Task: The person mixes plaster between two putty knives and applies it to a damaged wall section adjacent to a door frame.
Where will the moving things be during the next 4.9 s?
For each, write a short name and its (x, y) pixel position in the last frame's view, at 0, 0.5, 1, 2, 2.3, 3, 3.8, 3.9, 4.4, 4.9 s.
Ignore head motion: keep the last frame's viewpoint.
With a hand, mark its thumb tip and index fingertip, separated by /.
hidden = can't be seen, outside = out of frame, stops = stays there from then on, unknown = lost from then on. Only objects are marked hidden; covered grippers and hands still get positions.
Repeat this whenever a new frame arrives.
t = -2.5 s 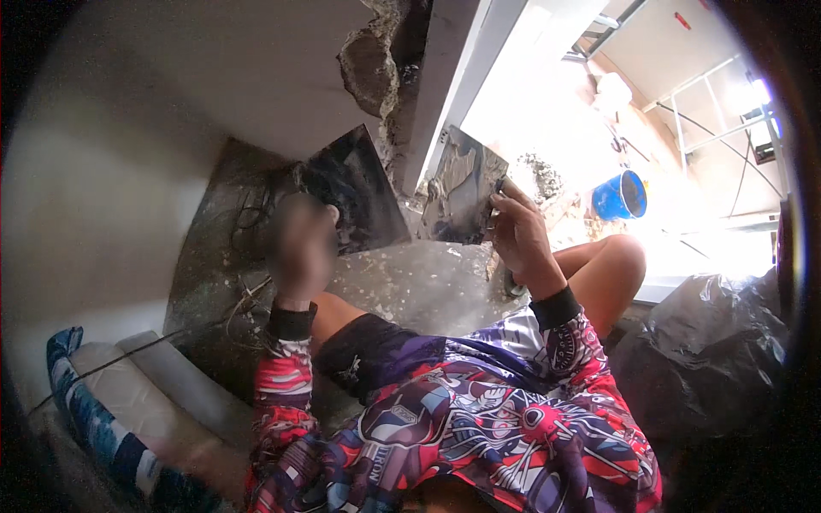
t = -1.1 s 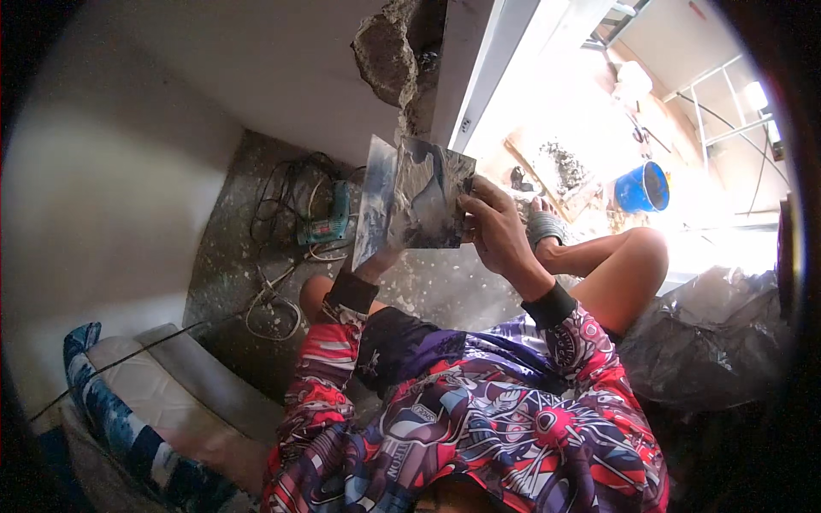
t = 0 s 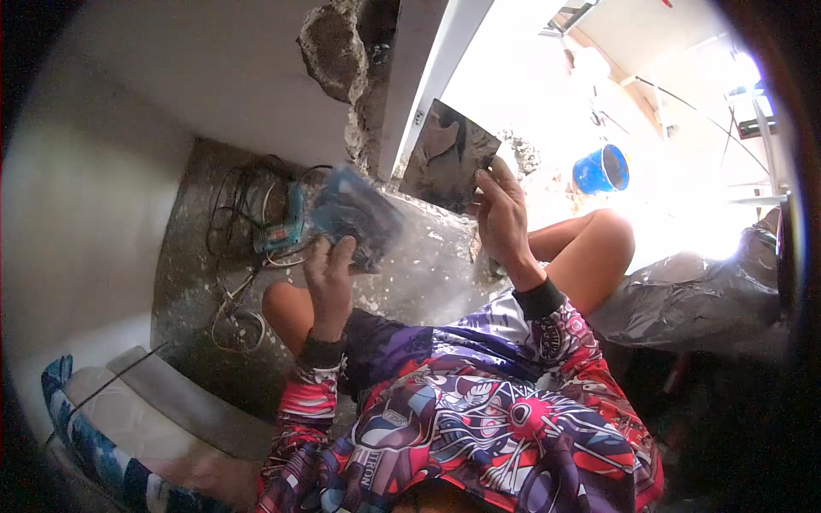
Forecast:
metal putty knife: (358, 218) (378, 212) (365, 176) (373, 215) (373, 210) (356, 226) (347, 217) (356, 220) (356, 221) (350, 195)
metal putty knife: (449, 156) (419, 199) (416, 200) (419, 199) (420, 196) (433, 180) (443, 176) (443, 175) (431, 187) (420, 204)
left hand: (347, 238)/(350, 233) (374, 227)/(383, 217) (349, 204)/(348, 184) (367, 234)/(369, 229) (369, 233)/(369, 233) (344, 241)/(345, 244) (333, 234)/(334, 228) (347, 244)/(345, 234) (347, 239)/(349, 242) (344, 224)/(340, 226)
right hand: (479, 174)/(473, 159) (448, 221)/(431, 187) (453, 239)/(429, 209) (421, 249)/(411, 223) (420, 245)/(414, 223) (451, 208)/(440, 188) (460, 207)/(452, 186) (463, 205)/(457, 185) (452, 216)/(441, 195) (447, 220)/(436, 202)

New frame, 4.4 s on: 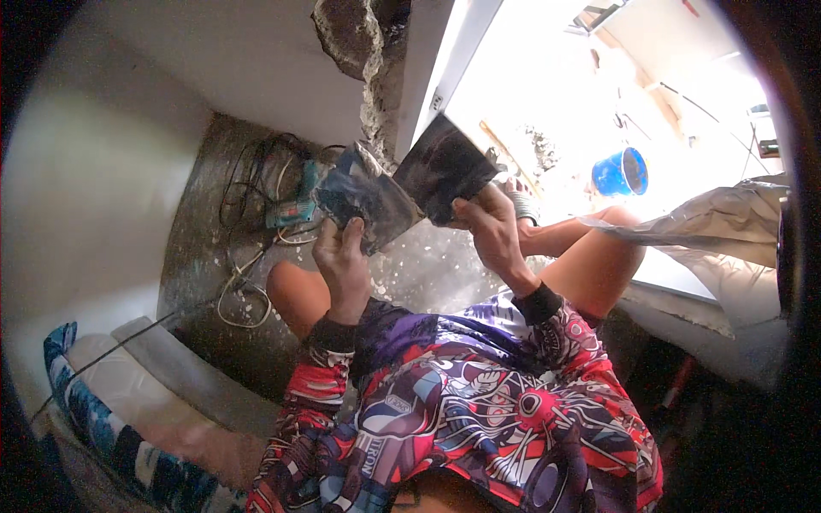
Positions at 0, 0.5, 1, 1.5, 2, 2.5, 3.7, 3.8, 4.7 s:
metal putty knife: (366, 199) (360, 171) (412, 199) (349, 181) (367, 189) (376, 169) (338, 23) (333, 17) (408, 192)
metal putty knife: (444, 169) (432, 186) (453, 154) (453, 155) (478, 137) (477, 132) (510, 120) (508, 117) (627, 116)
left hand: (356, 217)/(357, 220) (351, 199)/(347, 202) (363, 235)/(385, 196) (344, 213)/(338, 214) (344, 221)/(346, 197) (348, 203)/(367, 170) (327, 37)/(300, 52) (322, 35)/(297, 50) (397, 196)/(397, 181)
right hand: (463, 200)/(453, 178) (459, 205)/(448, 186) (459, 198)/(448, 171) (480, 187)/(468, 155) (511, 165)/(498, 128) (502, 163)/(487, 130) (543, 167)/(521, 124) (541, 163)/(518, 125) (651, 136)/(647, 121)

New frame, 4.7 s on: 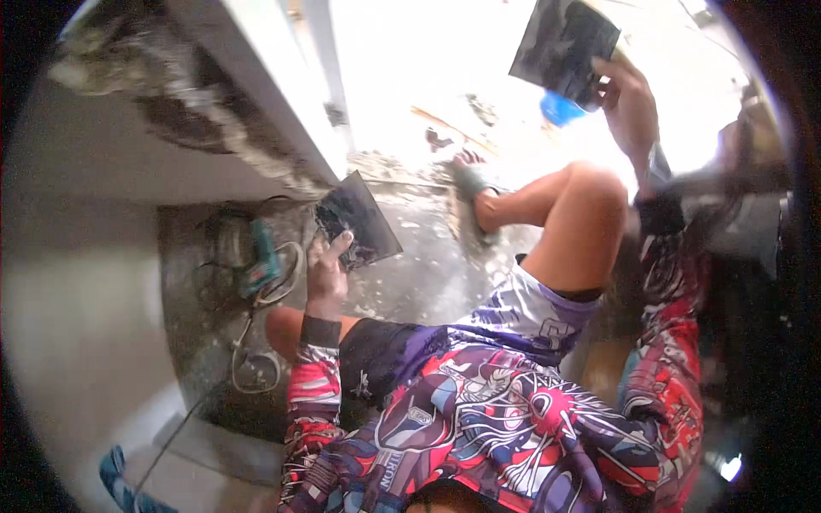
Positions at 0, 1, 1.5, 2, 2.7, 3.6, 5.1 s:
metal putty knife: (358, 221) (465, 118) (486, 100) (467, 113) (459, 113) (459, 130) (519, 87)
metal putty knife: (563, 49) (504, 134) (525, 141) (521, 139) (521, 143) (523, 140) (527, 86)
left hand: (348, 230)/(343, 212) (437, 107)/(437, 104) (474, 98)/(480, 101) (457, 112)/(465, 114) (455, 114)/(455, 110) (457, 127)/(453, 128) (496, 84)/(513, 74)
right hand: (598, 63)/(588, 46) (514, 139)/(513, 137) (534, 146)/(531, 144) (531, 144)/(528, 142) (531, 148)/(530, 146) (531, 145)/(531, 144) (528, 99)/(525, 94)

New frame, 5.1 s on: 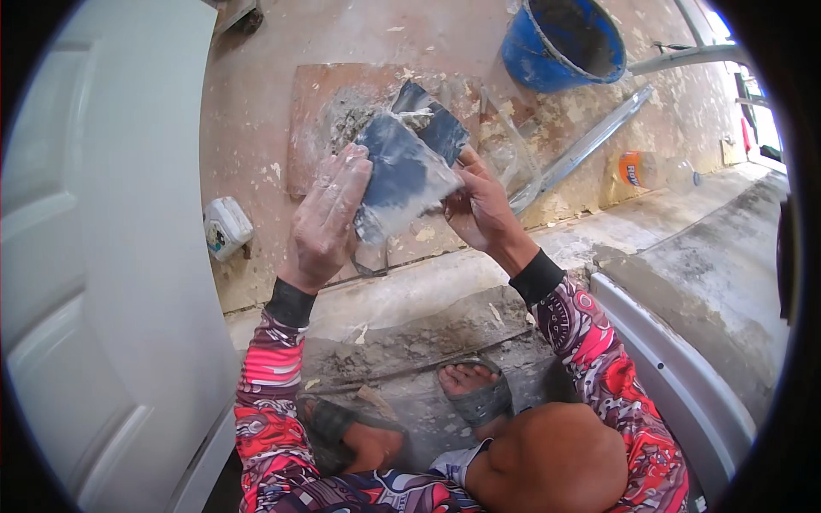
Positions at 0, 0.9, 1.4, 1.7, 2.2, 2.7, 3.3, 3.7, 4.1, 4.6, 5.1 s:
metal putty knife: (402, 177) (360, 153) (343, 138) (388, 152) (347, 142) (330, 175) (332, 164) (368, 210) (312, 160) (405, 188) (324, 173)
metal putty knife: (436, 123) (443, 138) (440, 137) (442, 139) (439, 145) (450, 137) (431, 149) (411, 153) (380, 154) (429, 120) (431, 136)
left hand: (345, 201)/(366, 159) (326, 172)/(338, 137) (339, 188)/(344, 189) (369, 202)/(370, 162) (344, 190)/(343, 213) (307, 187)/(317, 180) (325, 173)/(334, 173) (363, 225)/(367, 218) (311, 185)/(317, 173) (348, 218)/(369, 174) (324, 209)/(324, 203)
right hand: (446, 167)/(439, 147) (473, 159)/(466, 140) (464, 154)/(466, 147) (467, 154)/(467, 144) (463, 161)/(461, 151) (481, 149)/(479, 137) (460, 162)/(457, 152) (436, 176)/(426, 155) (443, 191)/(422, 154) (446, 161)/(441, 144) (459, 159)/(456, 142)

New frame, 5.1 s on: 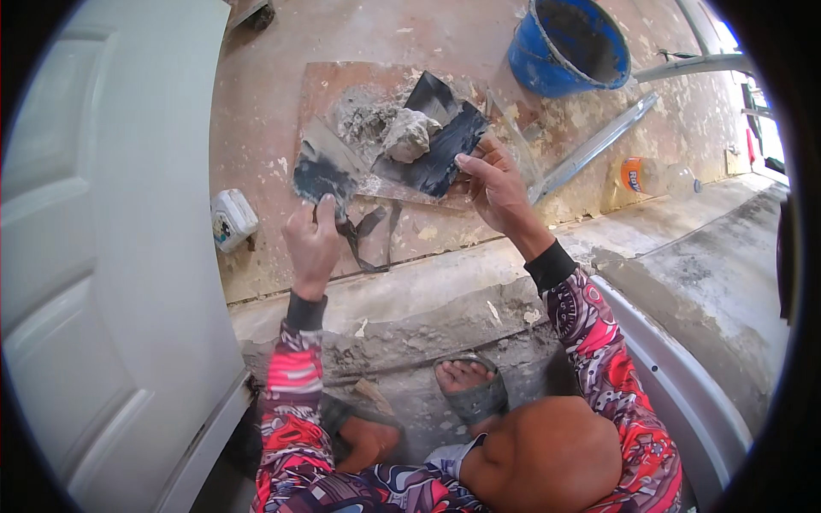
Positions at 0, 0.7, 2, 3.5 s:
metal putty knife: (328, 169) (319, 160) (316, 218) (284, 493)
metal putty knife: (434, 136) (385, 151) (353, 185) (282, 450)
left hand: (328, 204)/(328, 198) (319, 190)/(328, 188) (315, 247)/(312, 239) (282, 499)/(282, 493)
right hand: (460, 158)/(457, 142) (442, 187)/(422, 155) (387, 192)/(378, 178) (288, 465)/(267, 436)

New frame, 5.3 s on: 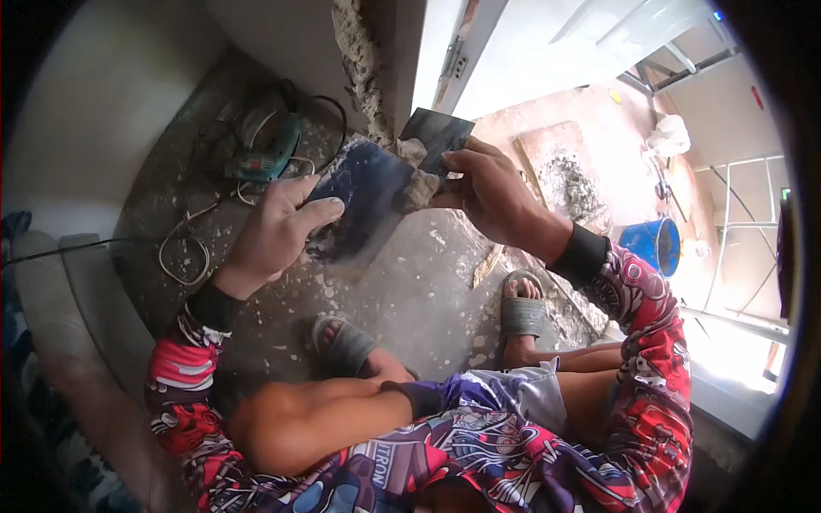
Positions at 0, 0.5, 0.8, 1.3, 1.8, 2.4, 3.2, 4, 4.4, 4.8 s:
metal putty knife: (358, 205) (301, 30) outside outside outside (460, 112) (427, 163) (453, 194) (465, 209) (460, 178)
metal putty knife: (434, 144) (497, 138) (531, 149) (548, 162) (550, 156) (527, 126) (511, 112) (509, 128) (509, 136) (503, 131)
left hand: (336, 210)/(338, 195) (276, 77)/(296, 63) (364, 24)/(354, 23) (422, 9)/outside (416, 35)/(416, 11) (425, 138)/(427, 124) (412, 185)/(410, 180) (443, 195)/(449, 195) (446, 205)/(457, 196) (440, 179)/(447, 165)
right hand: (450, 153)/(430, 145) (540, 138)/(511, 128) (570, 156)/(554, 146) (584, 172)/(570, 165) (587, 167)/(572, 158) (562, 137)/(545, 123) (541, 134)/(528, 123) (529, 148)/(510, 132) (531, 154)/(516, 146) (525, 148)/(506, 141)

